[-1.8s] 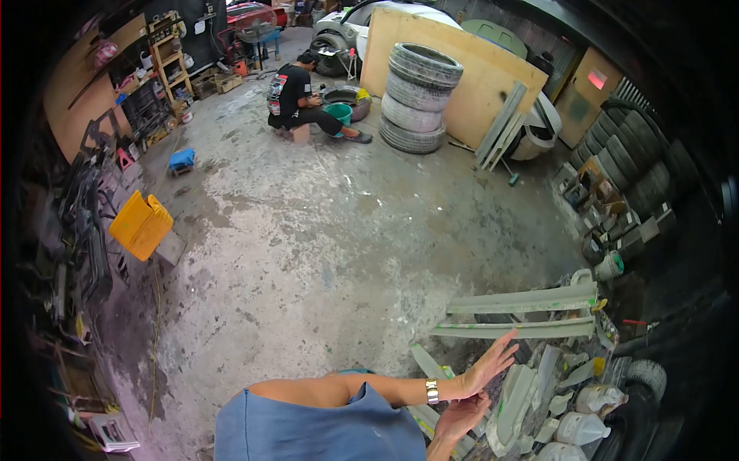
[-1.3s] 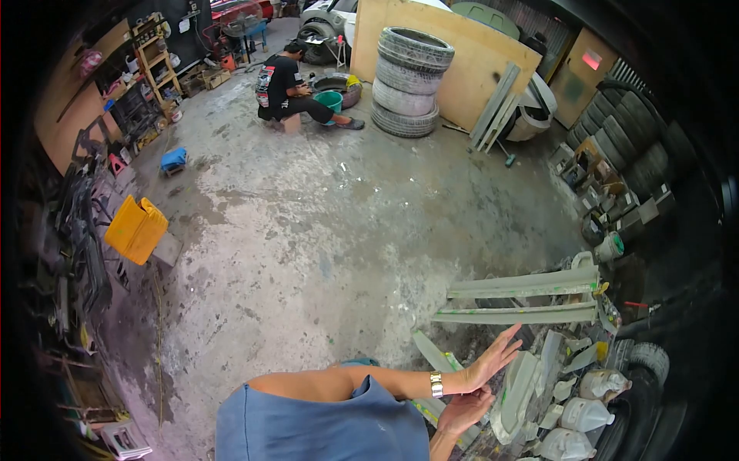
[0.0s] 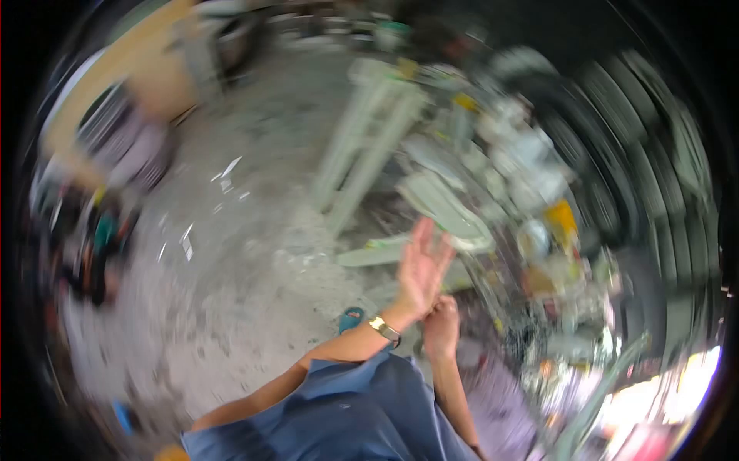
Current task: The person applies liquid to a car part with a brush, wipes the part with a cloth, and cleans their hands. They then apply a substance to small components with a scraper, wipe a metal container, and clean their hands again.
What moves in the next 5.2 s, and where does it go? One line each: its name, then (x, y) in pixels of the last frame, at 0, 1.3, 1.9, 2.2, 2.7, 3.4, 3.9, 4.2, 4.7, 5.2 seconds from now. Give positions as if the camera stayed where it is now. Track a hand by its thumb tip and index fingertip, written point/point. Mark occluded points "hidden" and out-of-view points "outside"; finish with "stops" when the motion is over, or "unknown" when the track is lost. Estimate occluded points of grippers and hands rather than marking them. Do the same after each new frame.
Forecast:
long crumpled white rag: hidden (554, 382) (554, 382) (554, 382) (554, 382) (559, 378) (568, 399) (561, 390) stops
left hand: (407, 245)/(429, 222) outside (502, 440)/(499, 434) (497, 434)/(493, 431) (479, 433)/(474, 434) (560, 391)/(564, 379) (577, 400)/(574, 398) (569, 392)/(568, 389) (551, 410)/(555, 401) outside
right hand: (451, 304)/(439, 300) outside outside outside outside outside outside outside outside outside

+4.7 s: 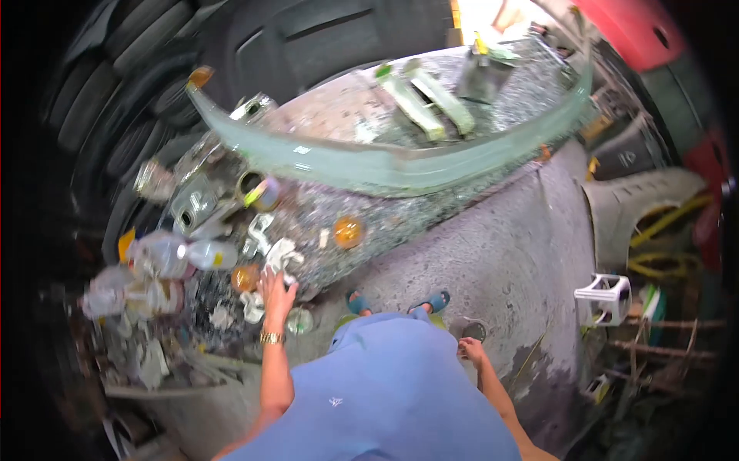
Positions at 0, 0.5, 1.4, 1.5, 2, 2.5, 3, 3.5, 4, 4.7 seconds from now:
pale green-white wiping cloth: (499, 52) (499, 52) (499, 52) (499, 52) (499, 52) (490, 51) (533, 49) (509, 52) (528, 76) (529, 88)
square metal solvent can: (483, 77) (483, 77) (483, 77) (483, 77) (483, 77) (483, 77) (483, 77) (486, 73) (518, 77) (510, 78)
yellow-handled scraper: (479, 44) (479, 44) (479, 44) (479, 44) (479, 44) (479, 44) (479, 44) (481, 41) (533, 53) (538, 61)
left hand: (293, 284)/(281, 274) (490, 272)/(483, 266) (612, 152)/(619, 162) (614, 152)/(615, 158) (584, 123)/(577, 107) (567, 137)/(562, 132) (546, 62)/(541, 57) (487, 46)/(471, 51) (539, 60)/(522, 50) (542, 71)/(532, 62)
right hand: (459, 342)/(457, 341) (509, 315)/(505, 315) (580, 192)/(573, 186) (576, 169)/(567, 161) (579, 137)/(567, 135) (513, 48)/(505, 40) (547, 35)/(540, 32) (529, 52)/(524, 41) (545, 73)/(538, 68) (544, 83)/(535, 82)

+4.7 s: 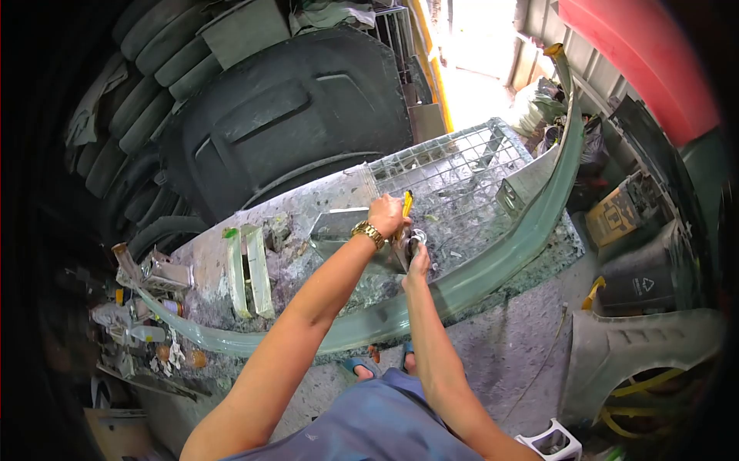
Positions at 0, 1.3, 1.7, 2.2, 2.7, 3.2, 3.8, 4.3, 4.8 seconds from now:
pale green-white wiping cloth: (417, 239) (302, 220) (359, 233) (431, 209) (255, 375) (222, 444) (200, 443) (217, 441) (212, 432)
square metal solvent can: (360, 239) (301, 251) stops
yellow-handled scraper: (406, 206) (268, 224) stops
left hand: (410, 225)/(394, 210) (276, 224)/(276, 229) (273, 232)/(271, 219) (237, 232)/(229, 218) (208, 413)/(209, 389) (195, 445)/(192, 426) (197, 443)/(197, 423) (175, 451)/(169, 435) (174, 450)/(165, 432)
right hand: (421, 242)/(412, 237) (302, 230)/(304, 216) (364, 219)/(357, 213) (430, 197)/(427, 206) (255, 381)/(250, 374) (228, 457)/(217, 442) (206, 454)/(195, 442) (205, 443)/(207, 443) (203, 436)/(207, 437)

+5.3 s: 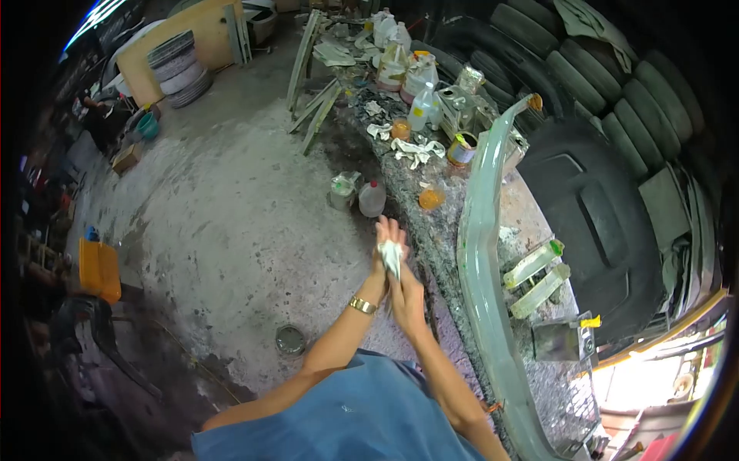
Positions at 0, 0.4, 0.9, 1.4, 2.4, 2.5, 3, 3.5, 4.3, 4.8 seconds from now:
pale green-white wiping cloth: (391, 257) (406, 243) (426, 263) (427, 277) (468, 263) (437, 264) (457, 287) (433, 285) (323, 272) (321, 252)
left hand: (375, 224)/(385, 217) (416, 242)/(382, 212) (425, 259)/(405, 218) (430, 271)/(414, 220) (432, 280)/(438, 233) (428, 275)/(440, 236) (421, 301)/(443, 266) (426, 312)/(437, 273) (361, 293)/(338, 263) (346, 272)/(324, 250)
right hand: (392, 274)/(393, 258) (408, 247)/(413, 230) (428, 252)/(422, 247) (424, 274)/(425, 269) (467, 269)/(462, 259) (433, 283)/(437, 265) (466, 274)/(453, 265) (436, 277)/(437, 268) (326, 279)/(326, 271) (309, 245)/(310, 254)

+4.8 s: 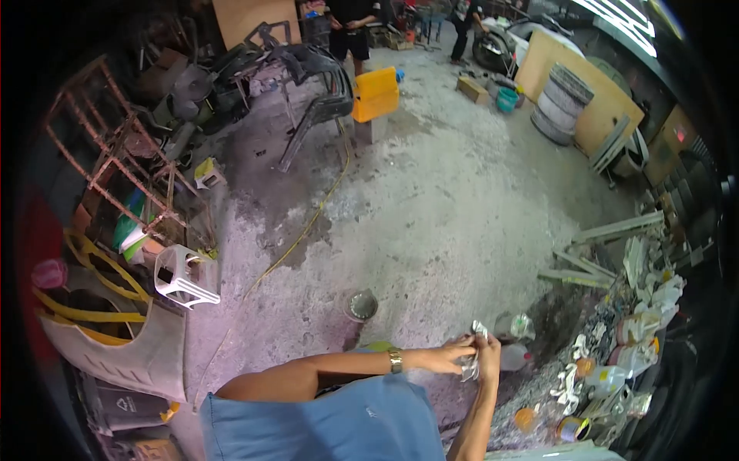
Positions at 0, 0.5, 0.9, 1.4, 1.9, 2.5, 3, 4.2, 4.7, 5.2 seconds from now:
pale green-white wiping cloth: (475, 346) (480, 352) (499, 216) (476, 184) (464, 186) (482, 154) (464, 174) (498, 196) (509, 166) (549, 217)
left hand: (460, 374)/(476, 348) (453, 344)/(481, 335) (500, 202)/(508, 193) (464, 135)/(488, 138) (478, 120)/(479, 112) (471, 139)/(477, 151) (458, 122)/(473, 126) (493, 193)/(498, 199) (511, 171)/(513, 173) (548, 228)/(547, 215)
right hand: (479, 334)/(471, 336) (478, 316)/(472, 324) (496, 220)/(493, 214) (493, 161)/(481, 157) (478, 159)/(465, 159) (478, 156)/(475, 159) (476, 154)/(462, 154) (522, 170)/(513, 174) (515, 156)/(539, 169) (540, 215)/(558, 197)

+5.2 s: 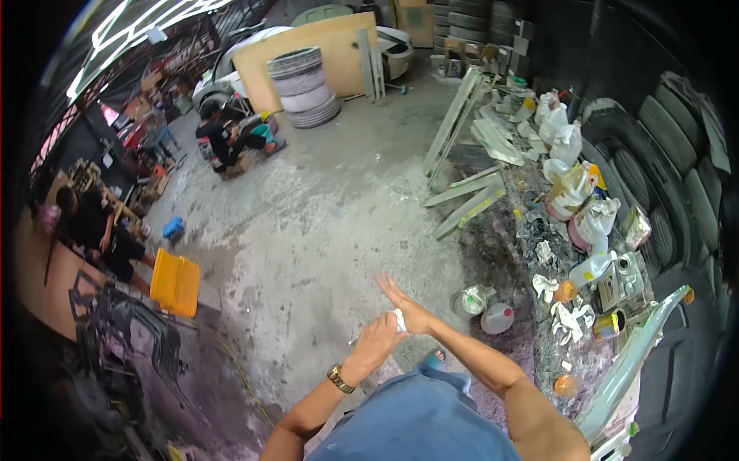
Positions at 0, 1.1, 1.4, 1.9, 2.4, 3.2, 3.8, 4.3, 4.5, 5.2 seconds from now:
pale green-white wiping cloth: (396, 320) (419, 259) (425, 229) (433, 269) (427, 275) (434, 204) (458, 228) (445, 283) (437, 271) (468, 277)
left hand: (407, 336)/(391, 320) (438, 258)/(437, 250) (433, 239)/(423, 225) (453, 282)/(449, 277) (419, 255)/(434, 272) (434, 196)/(442, 205) (469, 223)/(460, 205) (467, 271)/(457, 282) (452, 253)/(452, 265) (466, 294)/(450, 286)
right hand: (384, 318)/(380, 277) (443, 267)/(448, 254) (458, 224)/(429, 245) (437, 295)/(450, 227) (540, 218)/(501, 187) (473, 216)/(446, 192) (460, 237)/(457, 230) (469, 254)/(464, 207) (488, 249)/(491, 224) (461, 306)/(468, 303)

